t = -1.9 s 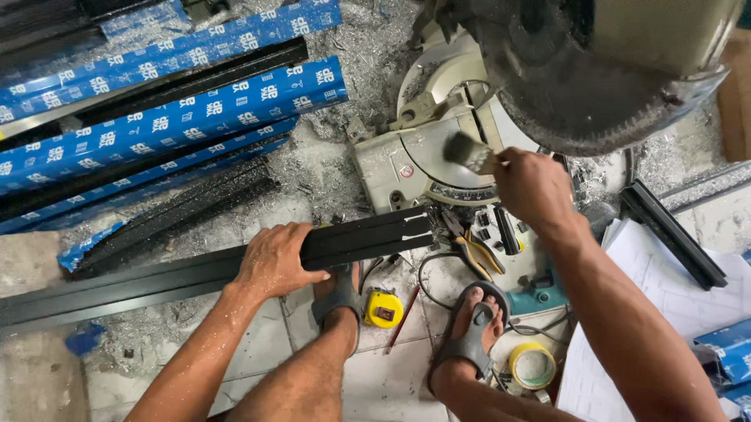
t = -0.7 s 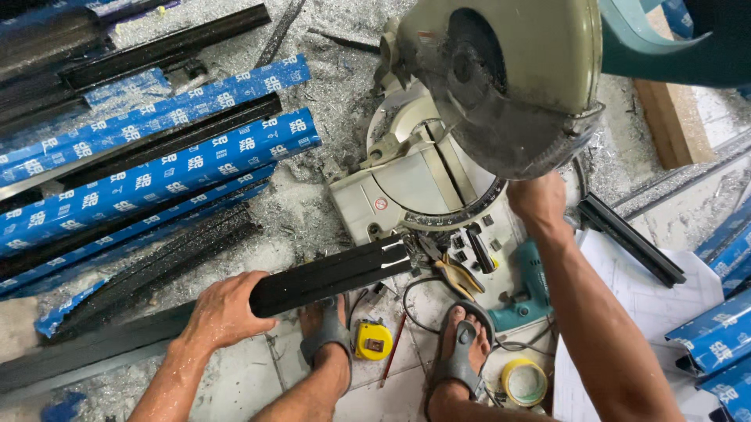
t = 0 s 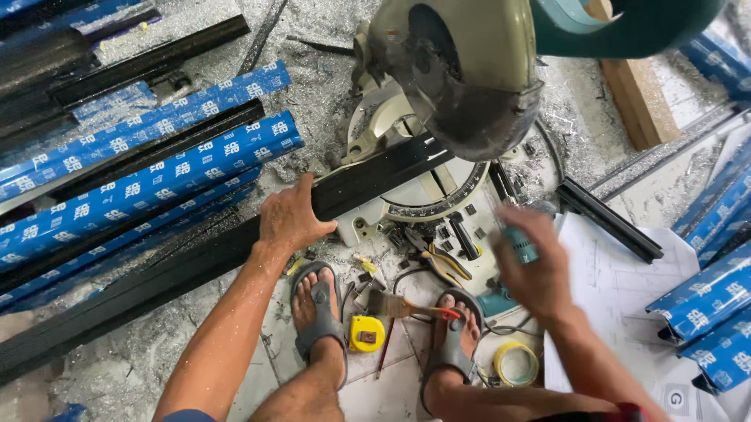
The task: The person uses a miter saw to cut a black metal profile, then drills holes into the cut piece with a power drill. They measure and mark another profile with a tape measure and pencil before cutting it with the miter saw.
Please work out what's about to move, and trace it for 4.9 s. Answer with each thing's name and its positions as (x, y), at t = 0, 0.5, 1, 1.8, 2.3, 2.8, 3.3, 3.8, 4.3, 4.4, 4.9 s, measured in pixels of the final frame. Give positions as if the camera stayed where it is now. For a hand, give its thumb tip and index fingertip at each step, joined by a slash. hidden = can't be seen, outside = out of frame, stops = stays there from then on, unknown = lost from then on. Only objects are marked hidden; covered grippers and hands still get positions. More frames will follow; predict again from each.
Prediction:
Makita miter saw: (452, 94) (453, 100) (454, 106) (457, 117) stops

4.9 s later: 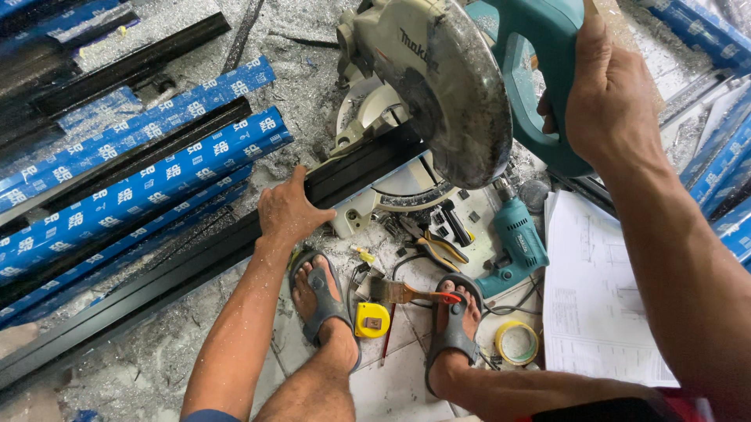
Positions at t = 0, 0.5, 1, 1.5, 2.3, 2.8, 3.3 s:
right hand: (592, 26)/(545, 93) (590, 39)/(548, 95) (589, 46)/(549, 97) (586, 57)/(546, 101) (588, 60)/(540, 117) (588, 60)/(545, 116) (585, 60)/(539, 107)

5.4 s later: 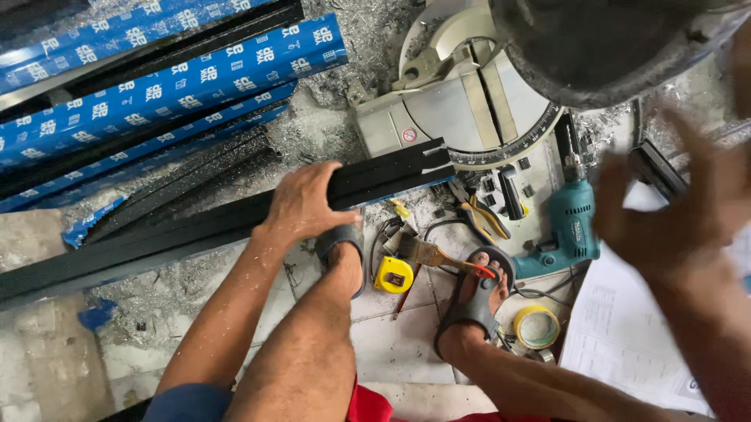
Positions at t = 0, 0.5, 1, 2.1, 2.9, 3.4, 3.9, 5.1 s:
long black metal profile: (223, 224) (230, 224) (224, 223) (229, 221) (241, 219) (245, 225) (259, 229) (224, 241)
teal power drill: (571, 225) (571, 225) (571, 225) (571, 225) (571, 225) (571, 225) (578, 225) (735, 367)
left hand: (358, 218)/(338, 165) (368, 212)/(355, 164) (381, 213)/(371, 153) (432, 190)/(415, 119) (432, 189)/(418, 124) (432, 194)/(426, 142) (432, 193)/(427, 143) (424, 198)/(421, 153)

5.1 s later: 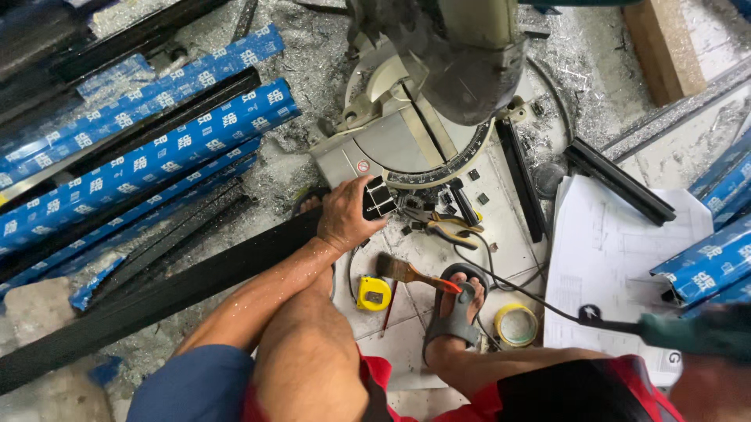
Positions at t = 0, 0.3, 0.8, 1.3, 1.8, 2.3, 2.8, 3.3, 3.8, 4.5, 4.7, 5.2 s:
long black metal profile: (205, 279) (199, 280) (195, 286) (192, 288) (192, 285) (193, 286) (192, 281) (190, 281) (188, 282) (188, 282) (189, 281) (193, 279)
teal power drill: (698, 332) outside (427, 227) (383, 207) (380, 206) (371, 210) stops
right hand: (739, 315)/(719, 294) (735, 330)/(748, 314) (413, 271)/(443, 209) (372, 243)/(403, 209) (369, 240)/(400, 204) (363, 243)/(388, 192) (364, 244)/(388, 193) (365, 243)/(387, 196) (362, 249)/(387, 202) (364, 251)/(385, 200) stops

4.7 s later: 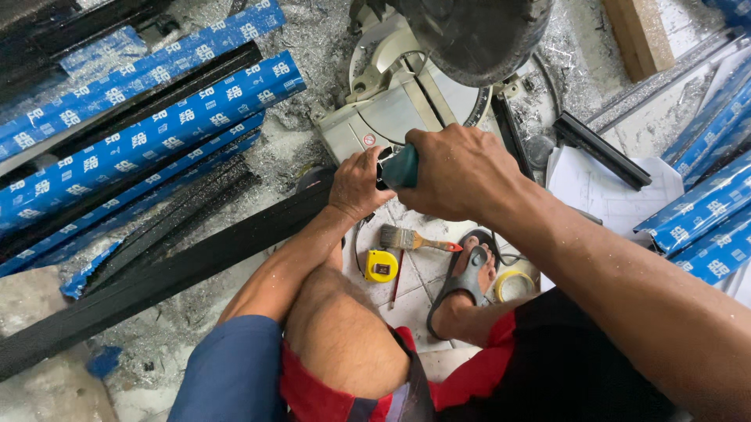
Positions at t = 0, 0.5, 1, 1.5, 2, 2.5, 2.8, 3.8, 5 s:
teal power drill: (401, 168) (403, 168) (402, 163) (422, 141) (412, 136) (405, 137) (393, 136) stops
right hand: (401, 202)/(414, 154) (403, 206)/(415, 156) (398, 200)/(416, 157) (418, 169)/(447, 139) (408, 165)/(433, 133) (400, 165)/(428, 130) (393, 160)/(416, 132) (382, 160)/(409, 131) (397, 173)/(405, 126)

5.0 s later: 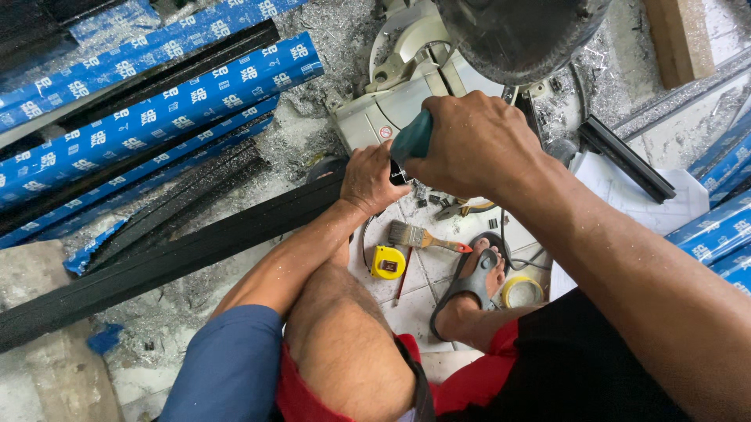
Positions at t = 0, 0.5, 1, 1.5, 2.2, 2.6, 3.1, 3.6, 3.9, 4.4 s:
teal power drill: (413, 137) (413, 140) (411, 140) (462, 138) (437, 140) (421, 137) (422, 136) (430, 124) (430, 147) (434, 155)
left hand: (411, 181)/(394, 143) (411, 181)/(395, 143) (416, 179)/(395, 144) (411, 184)/(394, 138) (371, 141)/(334, 131) stops
right hand: (417, 172)/(428, 122) (417, 175)/(429, 123) (410, 175)/(425, 130) (453, 170)/(485, 134) (430, 168)/(454, 124) (414, 163)/(439, 133) (417, 159)/(443, 142) (424, 140)/(453, 132) (424, 172)/(452, 135) (429, 182)/(454, 149)

